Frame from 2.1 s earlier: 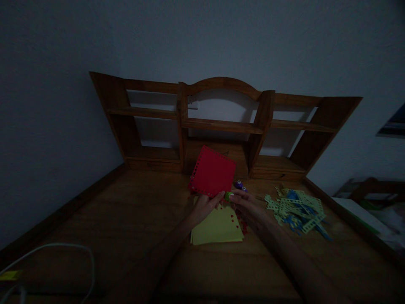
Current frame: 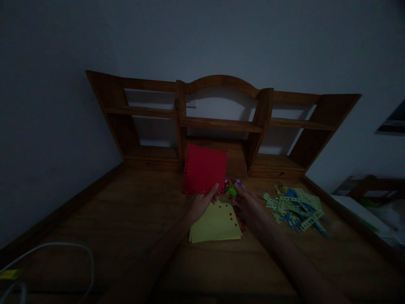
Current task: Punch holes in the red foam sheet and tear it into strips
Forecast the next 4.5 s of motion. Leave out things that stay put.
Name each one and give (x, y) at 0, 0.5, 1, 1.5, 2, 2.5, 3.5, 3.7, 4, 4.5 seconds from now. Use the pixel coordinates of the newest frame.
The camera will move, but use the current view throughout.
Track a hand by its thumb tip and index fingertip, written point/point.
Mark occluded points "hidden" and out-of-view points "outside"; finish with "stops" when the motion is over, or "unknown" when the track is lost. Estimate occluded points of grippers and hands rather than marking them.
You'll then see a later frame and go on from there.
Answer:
red foam sheet: (205, 170) (209, 169) (212, 169) (215, 169) (220, 167) (231, 174) (231, 173) (231, 174) stops
green craft hole punch: (232, 192) (238, 188) (237, 186) (236, 185) (228, 193) (220, 204) (220, 204) (220, 203) (222, 202) (222, 200)
left hand: (216, 184)/(215, 199) (216, 184)/(214, 193) (218, 185)/(219, 197) (220, 189)/(218, 188) (212, 181)/(215, 188) (219, 187)/(220, 189) (217, 187)/(220, 185) (218, 187)/(220, 186) (219, 189)/(220, 189) (220, 190)/(220, 193)
right hand: (236, 187)/(232, 190) (242, 181)/(233, 189) unknown

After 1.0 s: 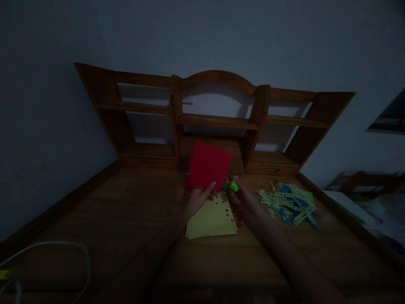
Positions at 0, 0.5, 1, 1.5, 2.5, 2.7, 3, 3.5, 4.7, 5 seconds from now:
red foam sheet: (208, 166) (212, 166) (217, 165) (228, 171) (227, 170) (227, 171) (229, 171) stops
green craft hole punch: (234, 183) (233, 182) (224, 190) (216, 200) (217, 200) (217, 200) stops
left hand: (214, 182)/(215, 194) (217, 186)/(214, 185) (209, 178)/(211, 185) (215, 184)/(217, 186) (214, 184)/(216, 182) (214, 184)/(217, 183) (215, 186)/(216, 186) (216, 187)/(216, 189) (218, 187)/(215, 195) (219, 188)/(217, 195)

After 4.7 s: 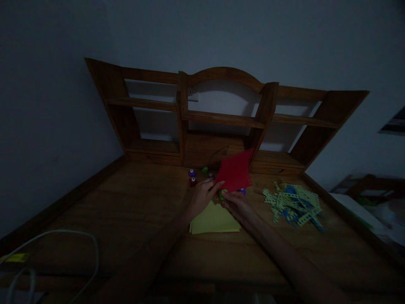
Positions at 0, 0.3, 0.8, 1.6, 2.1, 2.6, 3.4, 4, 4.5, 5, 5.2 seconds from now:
red foam sheet: (234, 172) (233, 172) (224, 169) (209, 176) (212, 178) stops
green craft hole punch: (223, 195) (223, 195) (226, 198) (229, 193) (234, 189) (234, 189) (233, 189) (233, 187) (233, 187) (233, 189) (233, 191)
left hand: (222, 185)/(219, 192) (223, 185)/(221, 192) (226, 186)/(223, 197) (217, 179)/(215, 191) stops
right hand: (223, 193)/(224, 197) (224, 194)/(225, 199) (225, 195)/(226, 199) (230, 183)/(225, 194) (235, 181)/(233, 193) (234, 183)/(233, 194) (234, 181)/(231, 192) (237, 180)/(229, 191) (237, 180)/(229, 193) (235, 184)/(230, 188) (235, 188)/(230, 188)

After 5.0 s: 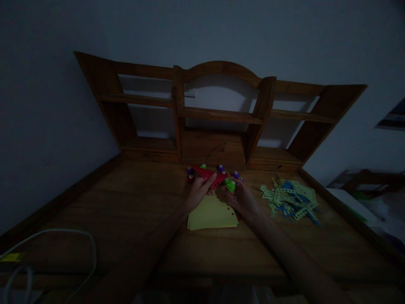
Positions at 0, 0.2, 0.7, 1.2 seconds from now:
green craft hole punch: (230, 186) (230, 188) (232, 190) (236, 192)

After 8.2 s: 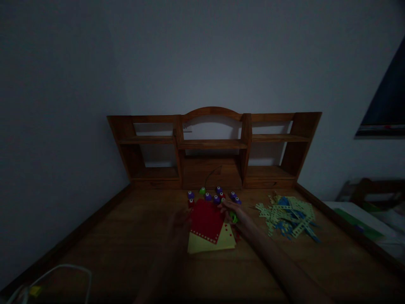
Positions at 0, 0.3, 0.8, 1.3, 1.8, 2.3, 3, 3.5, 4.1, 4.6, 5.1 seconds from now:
red foam sheet: (207, 220) (206, 221) (210, 191) (215, 192) stops
left hand: (191, 221)/(187, 212) (192, 221)/(186, 217) (192, 190)/(193, 193) (195, 194)/(197, 195) (197, 197)/(198, 198) (198, 202)/(200, 200) (198, 202)/(198, 201) (199, 203)/(198, 202) (199, 204)/(200, 203) (200, 204)/(201, 204) (197, 200)/(199, 204)
right hand: (225, 202)/(220, 207) (223, 206)/(221, 208) (234, 195)/(231, 196) (226, 202)/(226, 202) (227, 201)/(228, 205) (228, 200)/(229, 205) (230, 199)/(231, 204) stops

